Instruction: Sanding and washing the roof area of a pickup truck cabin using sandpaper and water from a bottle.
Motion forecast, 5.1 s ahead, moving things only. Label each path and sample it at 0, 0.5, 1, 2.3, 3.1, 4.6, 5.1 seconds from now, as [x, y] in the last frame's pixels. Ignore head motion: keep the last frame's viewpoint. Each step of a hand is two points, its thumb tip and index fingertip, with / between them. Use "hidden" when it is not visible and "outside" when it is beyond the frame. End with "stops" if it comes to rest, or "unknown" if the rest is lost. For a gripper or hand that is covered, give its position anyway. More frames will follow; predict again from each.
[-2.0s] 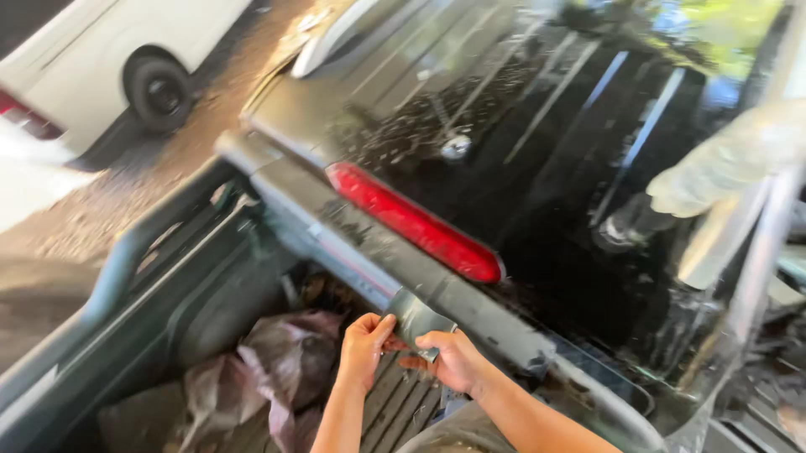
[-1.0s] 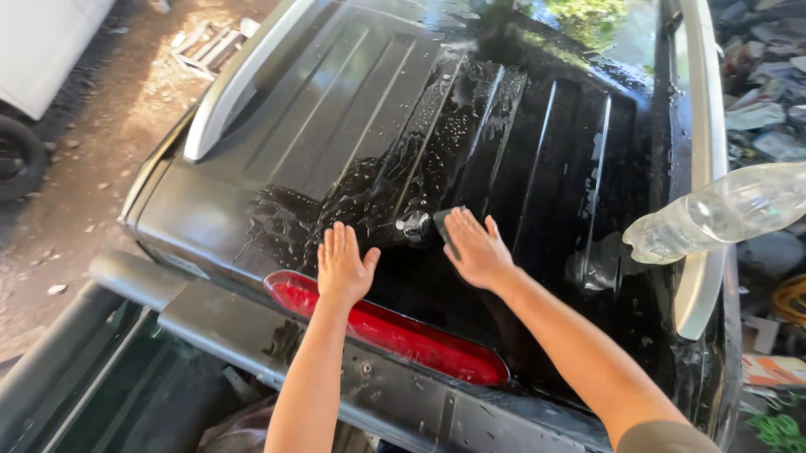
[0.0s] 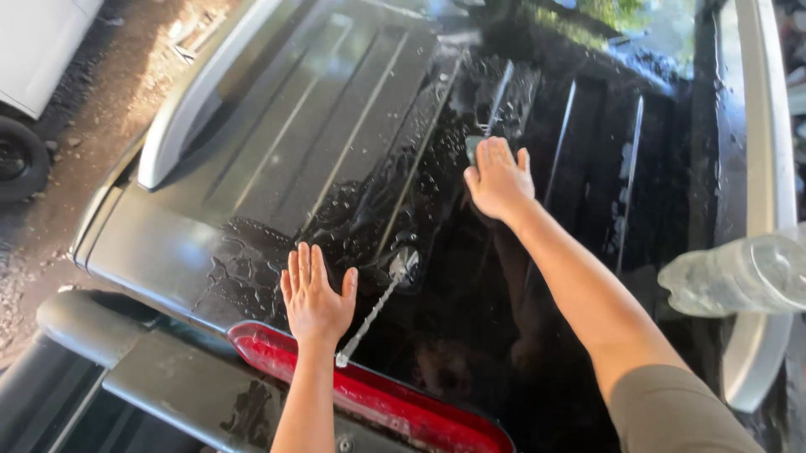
small grey-green sandpaper sheet: [481, 150] [483, 139] [501, 130] [445, 226] [432, 182] [435, 218] [435, 209]
left hand: [355, 274]/[313, 249] [359, 270]/[317, 245] [362, 269]/[320, 244] [363, 264]/[321, 239] [364, 261]/[321, 236] [365, 261]/[324, 237] [367, 262]/[328, 236]
right hand: [471, 167]/[484, 141] [474, 160]/[484, 140] [490, 146]/[505, 125] [460, 248]/[450, 212] [433, 213]/[431, 176] [420, 224]/[422, 186] [419, 226]/[420, 187]

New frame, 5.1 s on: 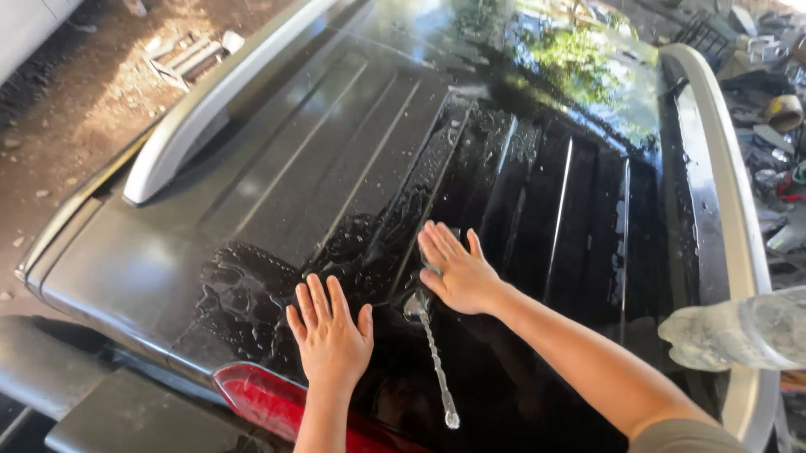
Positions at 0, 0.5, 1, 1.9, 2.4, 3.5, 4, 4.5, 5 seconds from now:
small grey-green sandpaper sheet: [438, 257] [433, 254] [429, 257] [441, 240] hidden [436, 270] [431, 262] [428, 251] [428, 254]
left hand: [368, 310]/[327, 280] [370, 314]/[355, 279] [368, 314]/[354, 281] [372, 315]/[358, 279] [372, 314]/[357, 279] [375, 315]/[358, 279] [375, 318]/[358, 282] [380, 315]/[362, 280] [373, 328]/[352, 299]
right hand: [422, 273]/[422, 233] [417, 270]/[414, 231] [417, 272]/[416, 233] [429, 253]/[433, 217] [436, 282]/[428, 250] [424, 280]/[419, 243] [414, 270]/[413, 230] [423, 267]/[418, 235] [421, 265]/[421, 231]

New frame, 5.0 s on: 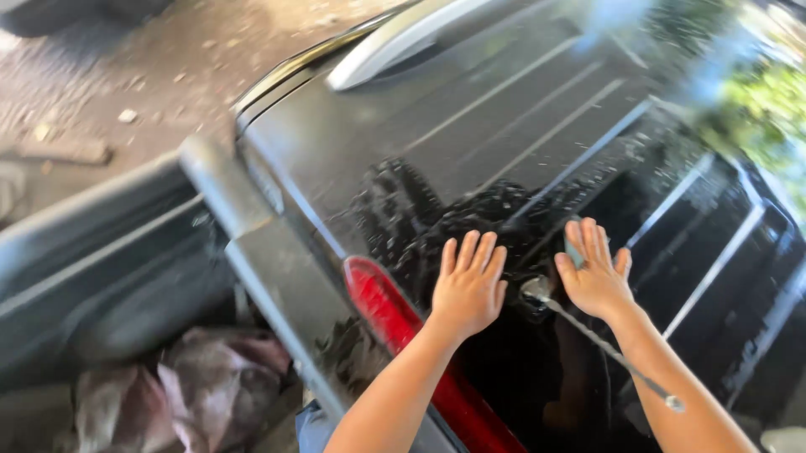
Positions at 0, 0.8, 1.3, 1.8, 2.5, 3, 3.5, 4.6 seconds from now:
small grey-green sandpaper sheet: [578, 248] [642, 216] [658, 222] [640, 230] [643, 347] [645, 380] [614, 272] [588, 242]
left hand: [503, 283]/[500, 248] [553, 265]/[563, 227] [553, 259]/[568, 222] [553, 262]/[568, 224] [594, 288]/[614, 251] [609, 318]/[615, 307] [587, 275]/[589, 272] [570, 261]/[606, 253]
right hand: [566, 254]/[582, 223] [624, 210]/[656, 194] [639, 217]/[667, 203] [617, 237]/[647, 215] [661, 348]/[633, 367] [659, 403]/[646, 372] [606, 358]/[605, 337] [574, 346]/[603, 340]

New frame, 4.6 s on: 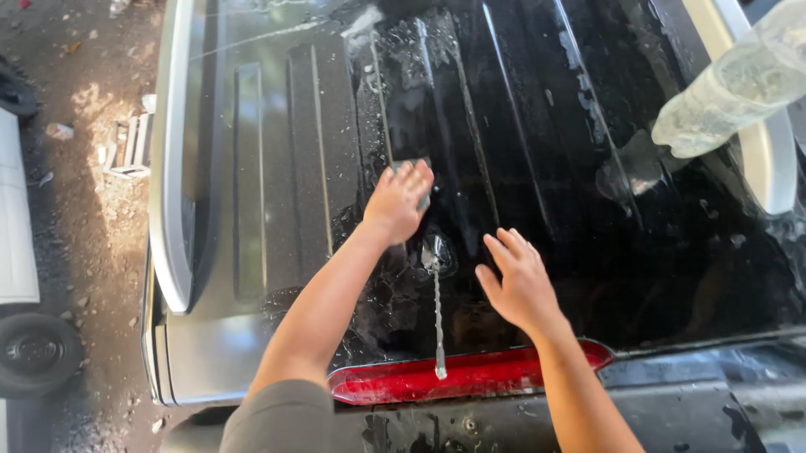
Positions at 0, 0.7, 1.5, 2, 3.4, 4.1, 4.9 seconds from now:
small grey-green sandpaper sheet: [413, 186] [426, 173] [421, 145] [418, 128] [418, 62] [442, 132] [409, 77]
left hand: [422, 209]/[429, 176] [434, 184]/[434, 149] [450, 160]/[432, 124] [439, 159]/[420, 122] [441, 86]/[428, 55] [452, 158]/[445, 125] [430, 90]/[410, 62]
right hand: [480, 265]/[487, 237] [466, 274]/[486, 224] [467, 262]/[485, 220] [463, 262]/[481, 219] [463, 267]/[481, 220] [467, 273]/[486, 229] [463, 279]/[481, 231]

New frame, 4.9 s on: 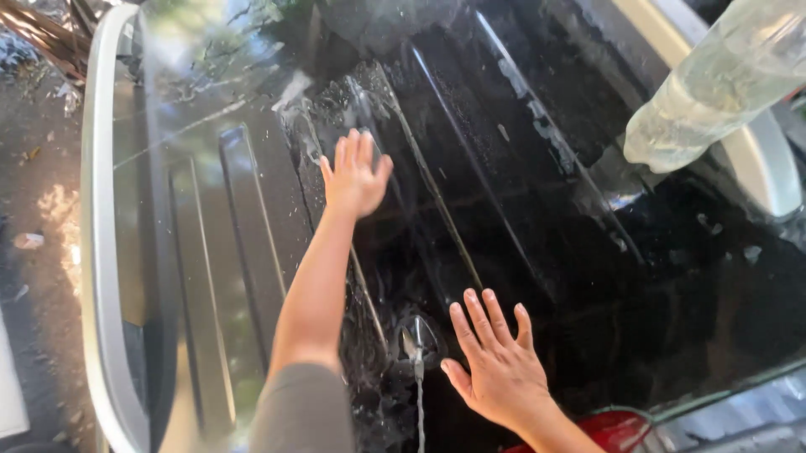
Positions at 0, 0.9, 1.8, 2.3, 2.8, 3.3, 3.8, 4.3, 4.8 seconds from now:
small grey-green sandpaper sheet: [365, 148] [400, 234] hidden hidden hidden hidden hidden hidden hidden
left hand: [388, 160]/[365, 133] [419, 257]/[411, 213] [418, 185]/[400, 155] [433, 168]/[420, 137] [436, 161]/[423, 130] [438, 155]/[426, 127] [432, 169]/[427, 141] [412, 163]/[402, 139] [405, 175]/[404, 148]

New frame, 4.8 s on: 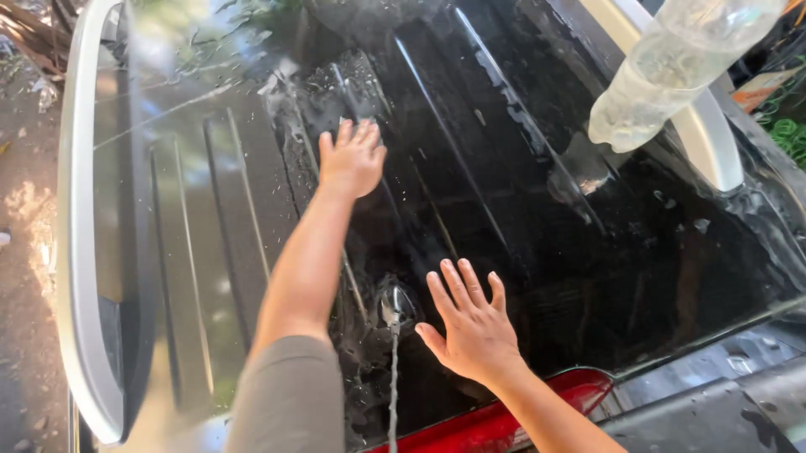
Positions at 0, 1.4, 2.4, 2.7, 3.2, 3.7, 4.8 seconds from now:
small grey-green sandpaper sheet: hidden [479, 287] [425, 220] [442, 271] [433, 258] [419, 228] [405, 257]
left hand: [380, 158]/[378, 132] [413, 251]/[401, 224] [393, 250]/[388, 219] [394, 249]/[387, 221] [390, 249]/[382, 220] [391, 250]/[381, 221] [379, 254]/[371, 227]
right hand: [418, 327]/[432, 275] [481, 312]/[476, 289] [421, 245]/[427, 204] [438, 301]/[445, 253] [433, 292]/[440, 242] [420, 261]/[425, 214] [420, 282]/[407, 246]

